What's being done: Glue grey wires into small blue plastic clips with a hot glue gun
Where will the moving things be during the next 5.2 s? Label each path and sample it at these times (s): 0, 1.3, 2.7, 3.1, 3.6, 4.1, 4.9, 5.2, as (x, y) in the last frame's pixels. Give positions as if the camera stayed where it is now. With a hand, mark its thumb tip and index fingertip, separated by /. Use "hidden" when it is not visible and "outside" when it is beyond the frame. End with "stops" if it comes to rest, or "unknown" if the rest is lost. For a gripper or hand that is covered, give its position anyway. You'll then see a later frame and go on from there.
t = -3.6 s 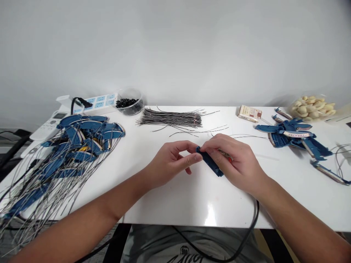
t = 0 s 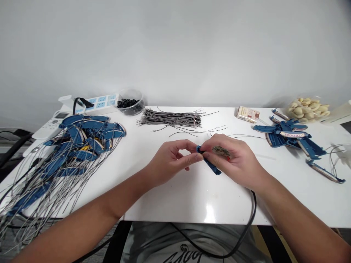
small blue plastic clip: (210, 162) (192, 141) (175, 137) (183, 135) stops
white hot glue gun with orange trigger: (225, 153) (225, 153) (224, 134) (217, 142) (218, 142) stops
left hand: (202, 157)/(201, 155) (188, 140)/(185, 136) (179, 127)/(185, 134) (179, 126)/(191, 132) (182, 127)/(193, 130) stops
right hand: (205, 154)/(203, 152) (242, 128)/(252, 143) (219, 149)/(212, 152) (213, 156)/(209, 158) (214, 155)/(222, 167) (215, 155)/(226, 167) (215, 155)/(228, 169) (216, 154)/(229, 169)

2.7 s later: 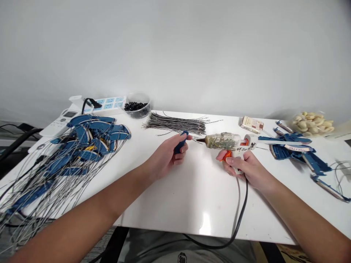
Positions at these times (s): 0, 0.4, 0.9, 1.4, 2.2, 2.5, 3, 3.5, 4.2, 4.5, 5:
small blue plastic clip: (180, 142) (189, 142) (191, 142) stops
white hot glue gun with orange trigger: (230, 143) (222, 151) (224, 151) (225, 151) (226, 151) (226, 151) (226, 152) (227, 152) (228, 152) (229, 152) (231, 154)
left hand: (186, 133)/(190, 140) (186, 133)/(197, 139) (189, 134)/(200, 137) stops
right hand: (225, 158)/(217, 161) (218, 165)/(213, 166) (219, 164)/(227, 177) (220, 164)/(230, 177) (221, 164)/(232, 179) (222, 163)/(233, 179) (222, 164)/(234, 179) (222, 164)/(234, 179) (222, 164)/(234, 176) stops

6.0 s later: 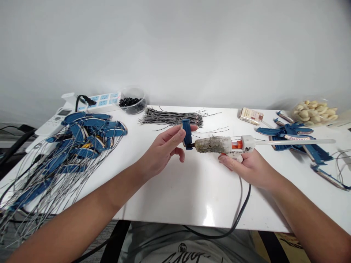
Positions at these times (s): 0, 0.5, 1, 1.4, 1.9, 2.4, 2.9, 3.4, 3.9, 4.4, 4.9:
small blue plastic clip: (188, 134) (189, 136) (185, 133) (187, 136) (188, 135) (188, 136) (188, 134) (191, 138) (193, 140) (193, 138) (195, 140)
white hot glue gun with orange trigger: (225, 145) (226, 145) (244, 119) (244, 125) (233, 123) stops
thin grey wire: hidden hidden hidden hidden hidden hidden (206, 148) (225, 148) (207, 149) (214, 148) (217, 144)
left hand: (185, 131)/(195, 129) (188, 134)/(198, 131) (183, 128)/(192, 127) (186, 130)/(195, 130) (186, 130)/(195, 131) (186, 132)/(197, 130) (187, 133)/(197, 127) (188, 133)/(200, 132) (191, 136)/(203, 135) (193, 145)/(201, 130) (196, 153)/(204, 133)
right hand: (219, 158)/(222, 164) (219, 159)/(219, 161) (236, 132)/(248, 142) (248, 128)/(251, 134) (214, 139)/(213, 140) (231, 150)/(228, 150) (206, 150)/(205, 162) (230, 150)/(221, 159) (212, 149)/(212, 154) (212, 150)/(213, 153) (216, 147)/(218, 151)

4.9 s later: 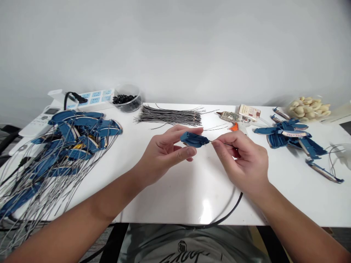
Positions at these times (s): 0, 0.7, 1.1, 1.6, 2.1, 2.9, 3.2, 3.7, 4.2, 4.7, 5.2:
thin grey wire: (216, 142) (215, 143) (216, 139) (216, 140) (215, 139) (215, 140) (216, 139) (216, 140) (216, 147) (215, 150) (216, 151)
left hand: (195, 152)/(203, 131) (198, 156)/(206, 135) (198, 155)/(203, 132) (201, 159)/(205, 135) (199, 157)/(204, 135) (202, 161)/(205, 136) (201, 160)/(205, 135) (198, 157)/(201, 134) (192, 141)/(194, 137) (191, 136)/(199, 138) (191, 148)/(199, 136)
right hand: (215, 145)/(218, 149) (213, 145)/(215, 148) (207, 150)/(209, 146) (208, 148)/(209, 148) (209, 149)/(209, 148) (209, 149)/(209, 148) (210, 149)/(209, 149) (209, 148)/(207, 149) (203, 156)/(204, 144) (204, 154)/(201, 154) (205, 152)/(205, 154)

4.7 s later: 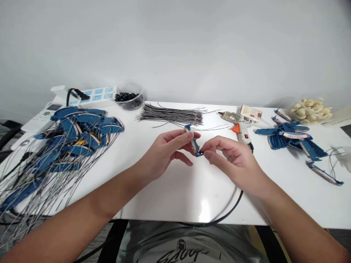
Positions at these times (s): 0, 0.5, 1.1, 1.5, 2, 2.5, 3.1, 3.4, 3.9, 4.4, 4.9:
small blue plastic clip: (194, 142) (195, 142) (195, 145) (197, 149) (197, 155) (198, 159) (197, 160) (196, 156) (195, 152) (193, 143) (193, 142)
thin grey wire: (216, 149) (217, 150) (219, 141) (223, 141) (216, 141) (219, 139) (220, 140) (219, 139) (218, 139) (214, 142) (219, 150)
left hand: (193, 135)/(200, 137) (193, 147)/(201, 135) (204, 160)/(202, 137) (206, 167)/(206, 142) (204, 169)/(210, 144) (205, 173)/(217, 149) (205, 173)/(214, 148) (204, 168)/(207, 146) (204, 165)/(202, 143) (200, 155)/(194, 140) (195, 140)/(194, 144)
right hand: (206, 153)/(203, 153) (207, 151)/(206, 153) (211, 150)/(214, 150) (215, 149)/(213, 150) (215, 149)/(211, 152) (217, 150)/(214, 154) (215, 150)/(212, 154) (215, 150)/(212, 153) (213, 151)/(211, 152) (208, 152)/(213, 152) (203, 157)/(209, 151)

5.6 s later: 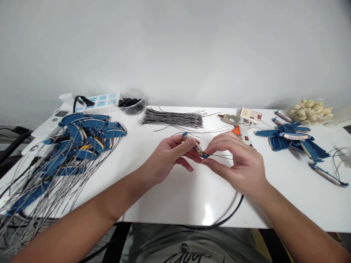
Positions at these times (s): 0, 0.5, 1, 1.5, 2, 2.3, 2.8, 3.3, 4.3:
small blue plastic clip: (196, 146) (195, 144) (197, 146) (197, 146) (198, 148) (194, 143) (195, 149) (196, 157) (196, 158)
thin grey wire: (220, 156) (219, 156) (218, 153) (219, 150) (219, 152) (210, 147) (218, 144) (223, 144) (224, 146)
left hand: (196, 140)/(199, 145) (193, 147)/(204, 139) (197, 153)/(206, 139) (199, 156)/(206, 141) (200, 157)/(206, 143) (196, 151)/(199, 140) (205, 165)/(202, 144) (207, 174)/(205, 149) (208, 177)/(208, 150)
right hand: (203, 161)/(207, 156) (210, 154)/(207, 162) (214, 157)/(214, 161) (213, 155)/(212, 154) (212, 156)/(211, 159) (208, 158)/(210, 154) (210, 155)/(213, 156) (211, 156)/(216, 158) (212, 155)/(215, 159)

